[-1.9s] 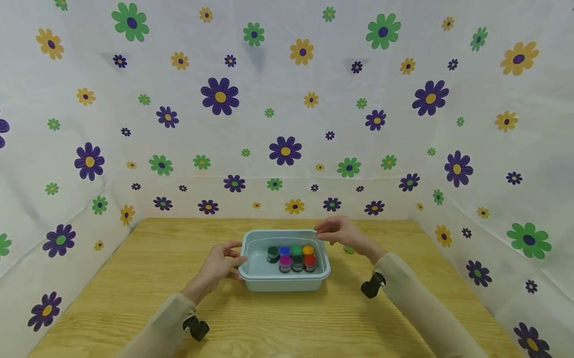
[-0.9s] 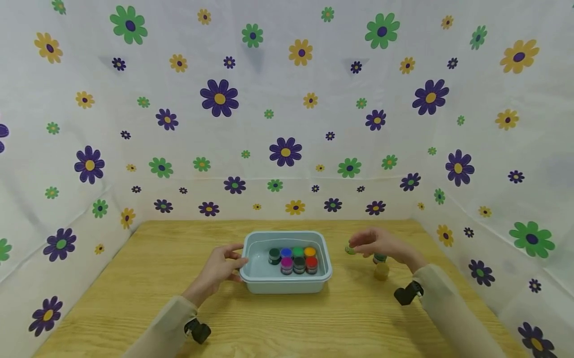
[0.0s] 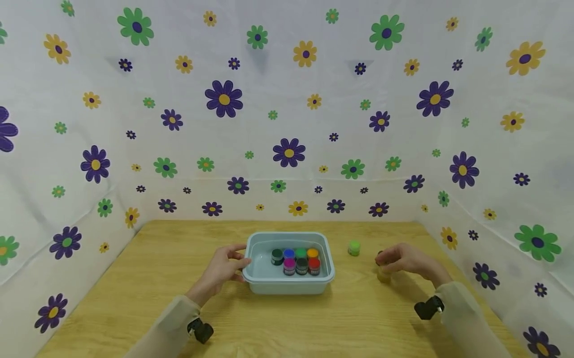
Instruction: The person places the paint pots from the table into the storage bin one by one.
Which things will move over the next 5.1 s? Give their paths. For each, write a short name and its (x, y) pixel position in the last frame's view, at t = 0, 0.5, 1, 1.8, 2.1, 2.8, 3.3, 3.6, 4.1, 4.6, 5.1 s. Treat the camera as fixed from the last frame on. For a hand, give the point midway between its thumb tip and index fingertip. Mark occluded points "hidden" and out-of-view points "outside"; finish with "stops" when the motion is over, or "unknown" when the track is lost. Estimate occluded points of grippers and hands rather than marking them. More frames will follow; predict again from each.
yellow paint pot: (384, 273) (383, 275) (381, 274) (363, 263) (352, 260) (333, 251) (314, 253) (301, 258) (290, 257) (279, 260) (276, 263)
right hand: (377, 262) (377, 269) (376, 270) (358, 257) (349, 254) (329, 247) (311, 251) (298, 254) (288, 255) (276, 257) (275, 259)

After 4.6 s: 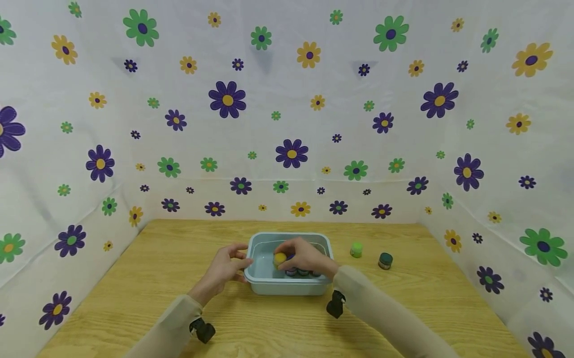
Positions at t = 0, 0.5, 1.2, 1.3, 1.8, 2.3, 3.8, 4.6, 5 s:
right hand: (278, 257) (277, 260) (278, 263) (277, 264) (277, 263) (281, 258) (329, 241) (359, 250) (370, 248)

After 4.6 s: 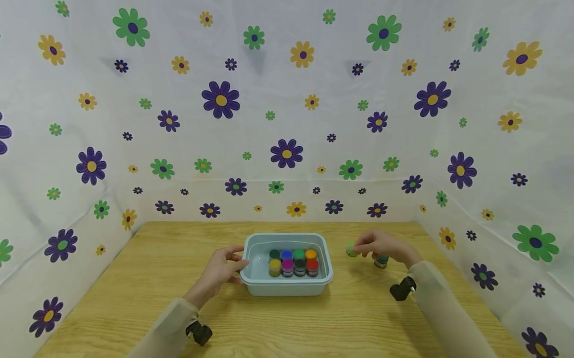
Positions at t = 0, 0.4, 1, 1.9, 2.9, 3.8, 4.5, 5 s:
dark teal paint pot: (381, 261) (381, 261) (381, 259) (380, 258) (355, 260) (330, 253) (301, 248) (278, 251)
right hand: (355, 249) (366, 247) (375, 256) (373, 254) (351, 258) (326, 250) (298, 246) (278, 247)

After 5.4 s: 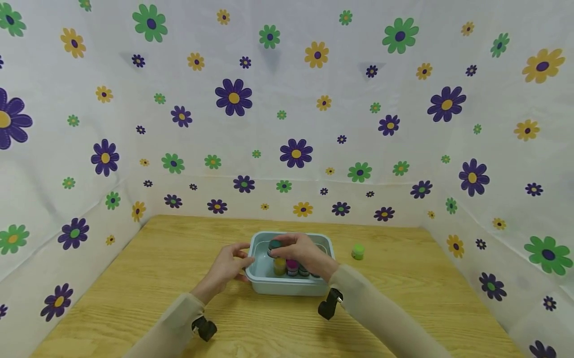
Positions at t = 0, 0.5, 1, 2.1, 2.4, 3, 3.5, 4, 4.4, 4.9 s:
right hand: (274, 244) (267, 238) (266, 246) (268, 250) (270, 249) (274, 245) (280, 246) (293, 247) (309, 242) (331, 237)

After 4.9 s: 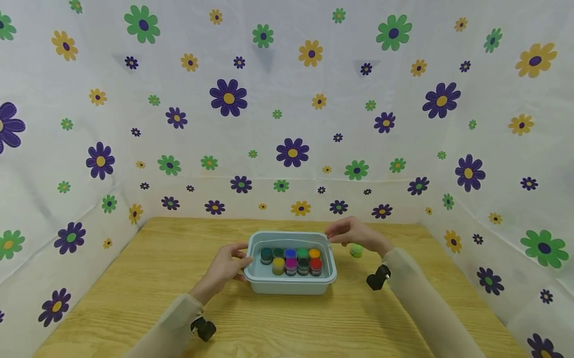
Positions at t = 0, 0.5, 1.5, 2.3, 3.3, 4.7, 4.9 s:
lime green paint pot: (356, 251) (356, 251) (356, 251) (356, 250) (348, 243) (325, 239) (318, 242)
right hand: (328, 236) (342, 236) (353, 240) (352, 245) (344, 240) (320, 237) (314, 241)

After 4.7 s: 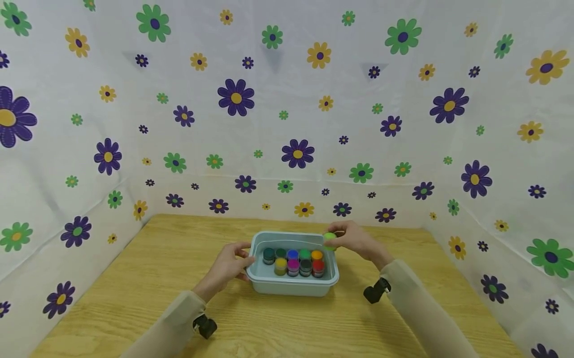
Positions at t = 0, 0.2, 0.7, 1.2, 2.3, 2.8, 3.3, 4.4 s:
lime green paint pot: (329, 241) (322, 243) (307, 252) (294, 257) (268, 263) stops
right hand: (324, 239) (317, 242) (302, 250) (290, 255) (265, 260) (267, 259) (267, 261) (277, 248)

